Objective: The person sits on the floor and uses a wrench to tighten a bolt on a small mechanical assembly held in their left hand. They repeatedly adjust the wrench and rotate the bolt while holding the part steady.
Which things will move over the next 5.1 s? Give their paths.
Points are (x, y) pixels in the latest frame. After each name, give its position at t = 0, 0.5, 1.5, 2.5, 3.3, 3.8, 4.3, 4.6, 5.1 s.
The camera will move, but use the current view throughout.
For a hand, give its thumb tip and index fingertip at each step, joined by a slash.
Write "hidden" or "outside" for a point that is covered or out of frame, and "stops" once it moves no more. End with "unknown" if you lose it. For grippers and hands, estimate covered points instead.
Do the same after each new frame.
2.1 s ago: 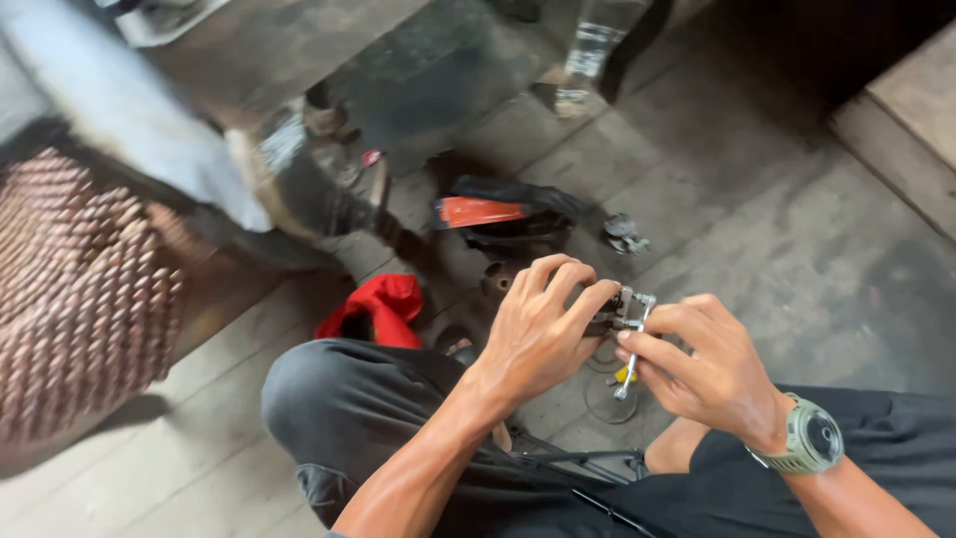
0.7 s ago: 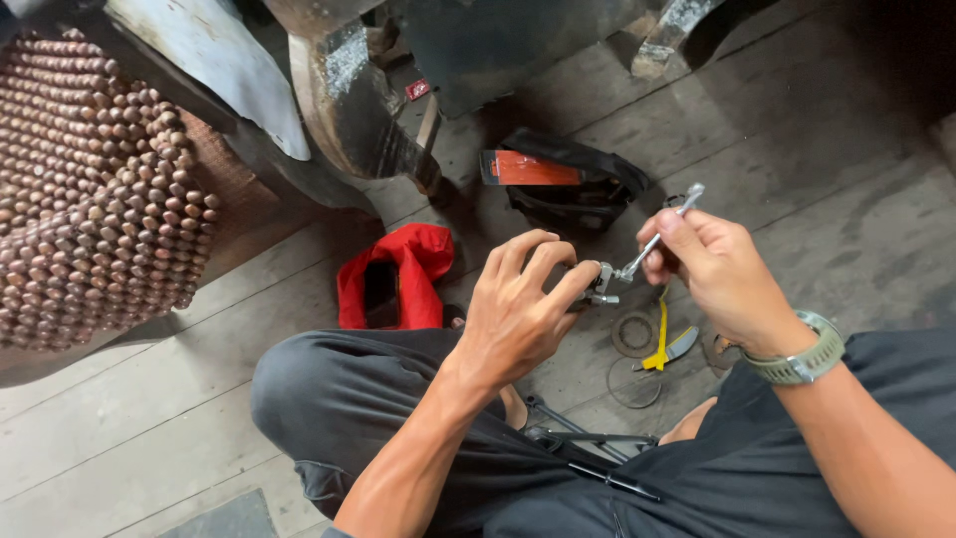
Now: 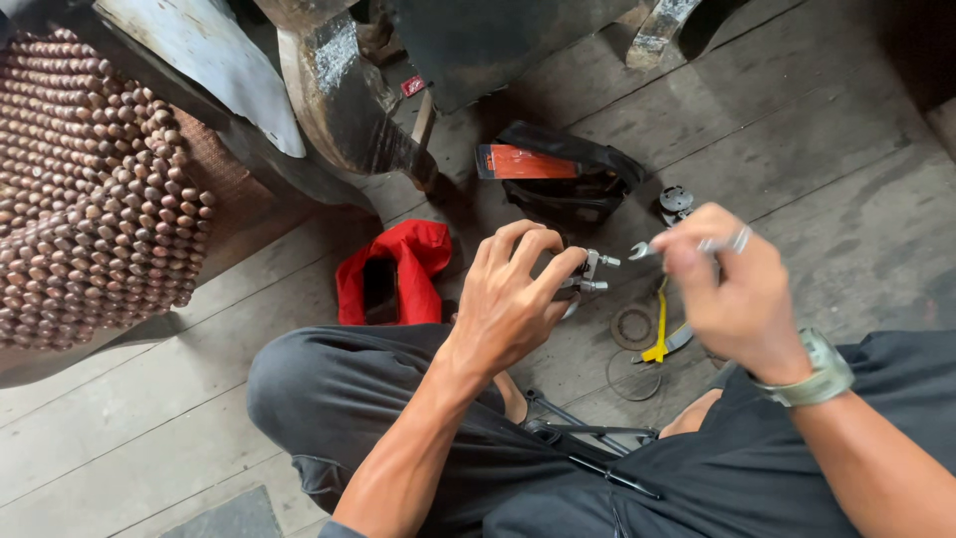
small silver combination wrench: (687, 247) (661, 235) (667, 236) (667, 290) (775, 300) (777, 266) (699, 245) (676, 245) (644, 308)
small metal mechanical assembly with bolts: (569, 275) (574, 283) (570, 282) (576, 277) (593, 289) (611, 303) (600, 295) (598, 296) (585, 292)
left hand: (559, 290)/(578, 256) (567, 293)/(587, 266) (559, 292)/(581, 264) (574, 300)/(583, 260) (582, 304)/(595, 274) (587, 300)/(615, 288) (593, 312)/(613, 277) (589, 308)/(607, 276) (585, 302)/(593, 273)
right hand: (676, 239)/(658, 254) (664, 220)/(642, 242) (669, 221)/(647, 240) (645, 294)/(632, 288) (751, 299)/(732, 292) (770, 257)/(741, 266) (699, 232)/(670, 255) (675, 232)/(652, 260) (626, 310)/(614, 303)

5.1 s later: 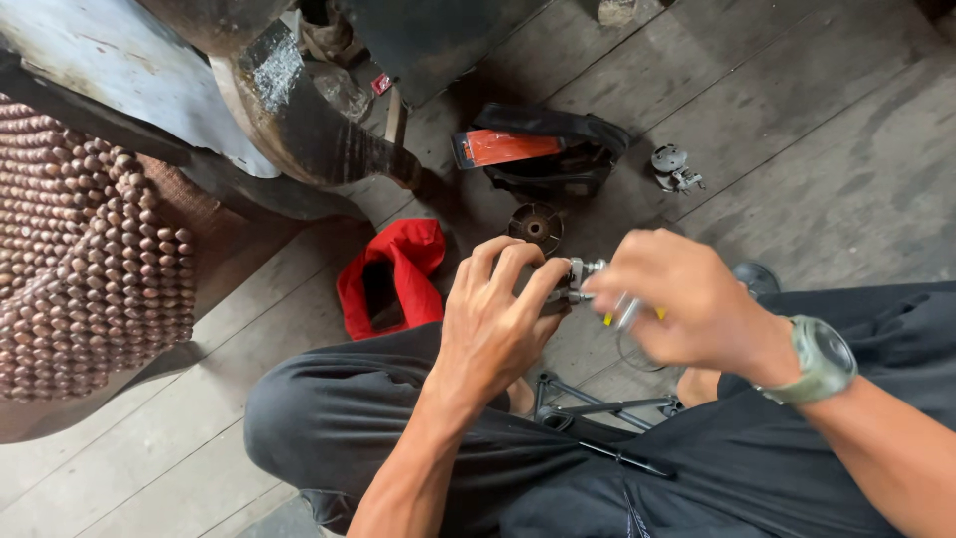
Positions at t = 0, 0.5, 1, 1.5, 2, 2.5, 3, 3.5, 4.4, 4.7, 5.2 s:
small silver combination wrench: (618, 296) (677, 221) (649, 233) (661, 280) (664, 228) (657, 232) (666, 296) (662, 227) (673, 225) (661, 228) (662, 231)
right hand: (600, 300)/(586, 294) (677, 218)/(647, 234) (645, 227)/(623, 247) (638, 282)/(614, 277) (666, 217)/(636, 239) (661, 214)/(633, 246) (636, 302)/(612, 298) (661, 213)/(635, 240) (668, 215)/(642, 238) (659, 215)/(635, 240) (657, 230)/(633, 248)

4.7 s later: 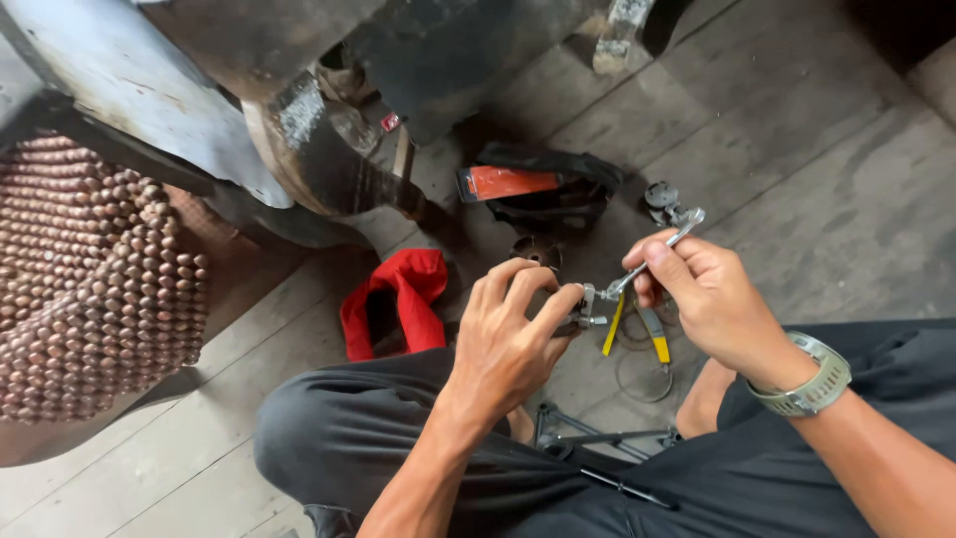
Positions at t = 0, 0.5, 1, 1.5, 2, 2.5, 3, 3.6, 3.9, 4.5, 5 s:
small silver combination wrench: (653, 259) (653, 262) (614, 329) (672, 253) (653, 258) (651, 335) (640, 282) stops
left hand: (575, 324)/(576, 292) (563, 322)/(574, 293) (562, 314)/(564, 281) (563, 318)/(572, 288) (568, 318)/(574, 292) (558, 314)/(563, 278) (574, 320)/(577, 288) (578, 325)/(578, 288) stops
right hand: (650, 247)/(628, 270) (648, 261)/(627, 278) (601, 329)/(586, 318) (667, 245)/(645, 267) (646, 248)/(625, 277) (624, 332)/(611, 323) (612, 293)/(610, 300) (610, 301)/(609, 293) stops

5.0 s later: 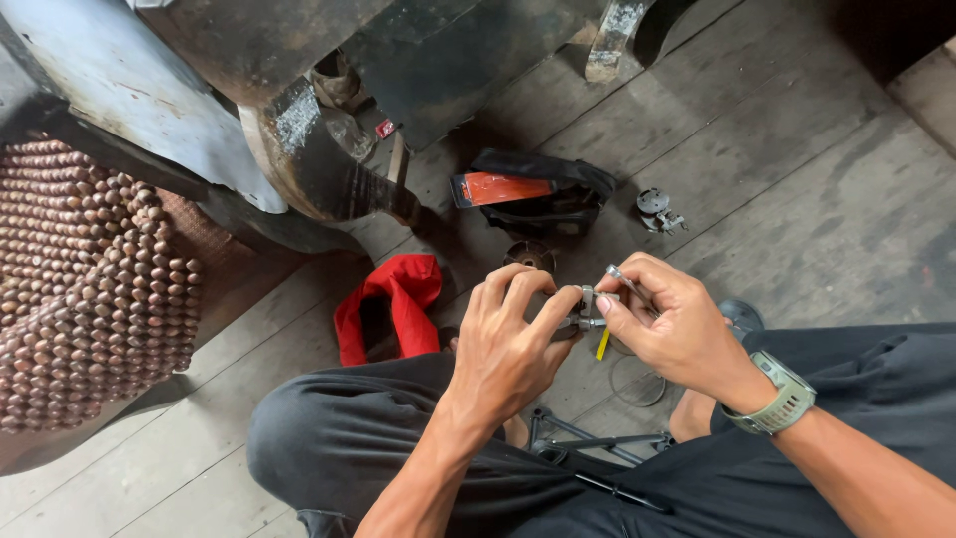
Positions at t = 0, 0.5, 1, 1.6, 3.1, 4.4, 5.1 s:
small silver combination wrench: (633, 290) (633, 290) (659, 256) (659, 285) (594, 313) (638, 284) (586, 295)
small metal mechanical assembly with bolts: (568, 312) (569, 312) (564, 308) (551, 302) (548, 295) (556, 306) (531, 290)
left hand: (577, 325)/(578, 293) (575, 325)/(576, 295) (570, 324)/(570, 284) (563, 319)/(564, 271) (555, 316)/(556, 266) (571, 324)/(570, 274) (549, 305)/(535, 251)
right hand: (601, 300)/(602, 294) (604, 298)/(602, 292) (647, 255)/(619, 258) (655, 282)/(637, 275) (601, 342)/(576, 331) (638, 286)/(629, 272) (594, 337)/(576, 325)

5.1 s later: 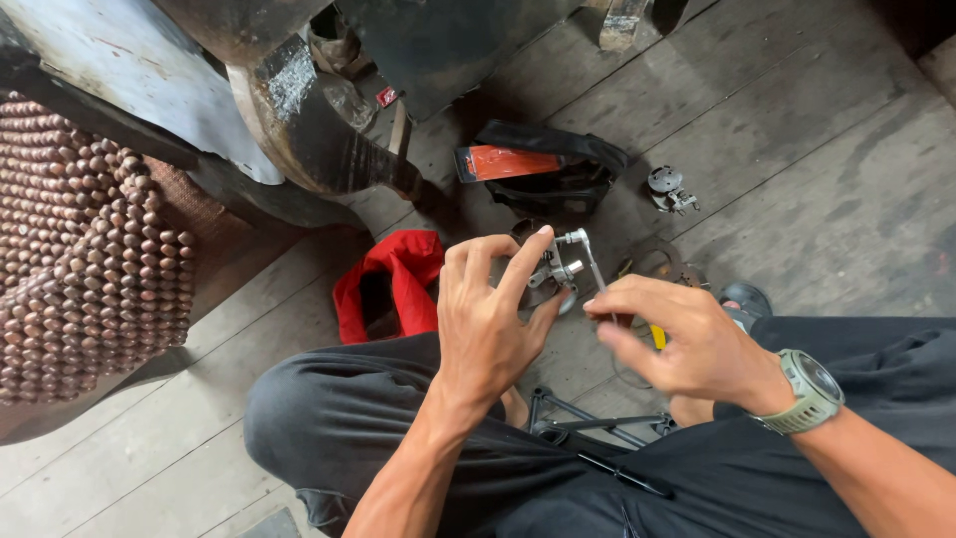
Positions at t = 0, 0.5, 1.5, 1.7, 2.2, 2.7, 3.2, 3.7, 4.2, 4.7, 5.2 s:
small silver combination wrench: (599, 279) (643, 266) (621, 289) (606, 287) (626, 270) (675, 248) (629, 288) (614, 268) (682, 259) (658, 286) (625, 277)
small metal mechanical assembly with bolts: (539, 272) (570, 297) (548, 278) (540, 273) (550, 281) (577, 310) (551, 280) (538, 276) (579, 314) (566, 296) (549, 283)
left hand: (557, 288)/(546, 231) (585, 317)/(591, 262) (562, 294)/(561, 240) (563, 283)/(549, 234) (573, 300)/(563, 240) (580, 315)/(604, 280) (572, 290)/(560, 240) (573, 289)/(543, 234) (609, 325)/(601, 280) (580, 308)/(583, 259) (587, 306)/(562, 244)
right hand: (605, 323)/(587, 311) (636, 264)/(624, 240) (637, 325)/(620, 327) (634, 329)/(605, 322) (639, 283)/(633, 268) (698, 220)/(686, 178) (632, 329)/(622, 318) (635, 295)/(632, 279) (698, 241)/(688, 229) (662, 310)/(645, 292) (643, 303)/(637, 291)

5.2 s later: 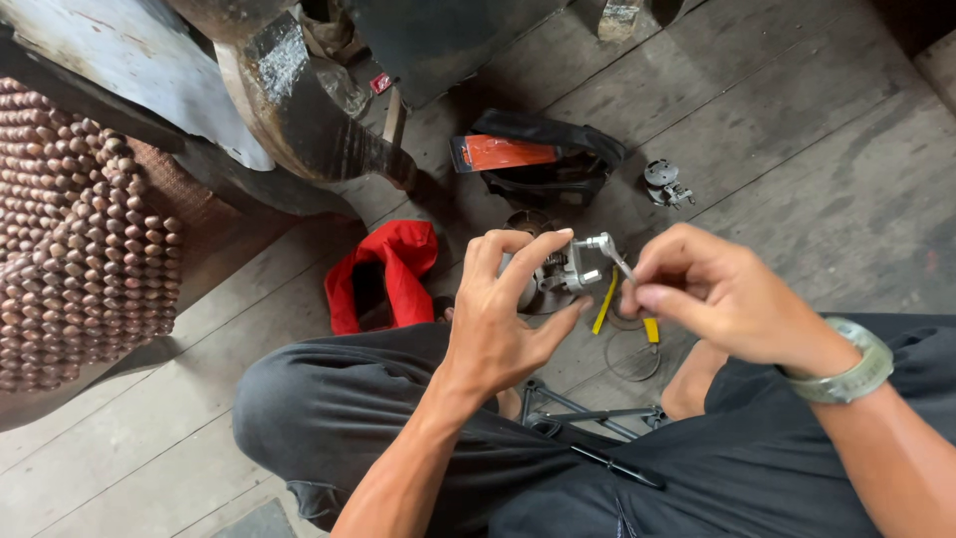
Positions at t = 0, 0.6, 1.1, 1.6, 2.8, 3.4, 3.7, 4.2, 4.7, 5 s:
small silver combination wrench: (626, 269) (690, 250) (650, 294) (661, 264) (647, 271) (697, 247) (673, 265) (669, 254) stops
small metal mechanical assembly with bolts: (550, 273) (583, 310) (559, 283) (565, 291) (558, 285) (568, 290) stops
left hand: (587, 298)/(564, 234) (600, 316)/(607, 278) (582, 293)/(574, 240) (598, 313)/(584, 250) (595, 304)/(575, 243) (590, 302)/(583, 252) (574, 309)/(598, 262) stops
right hand: (644, 295)/(637, 283) (698, 241)/(695, 236) (674, 310)/(632, 308) (677, 264)/(672, 252) (660, 281)/(661, 269) (673, 263)/(698, 269) (639, 260)/(690, 297) (628, 287)/(635, 276) (626, 280)/(629, 284) (629, 286)/(631, 268)

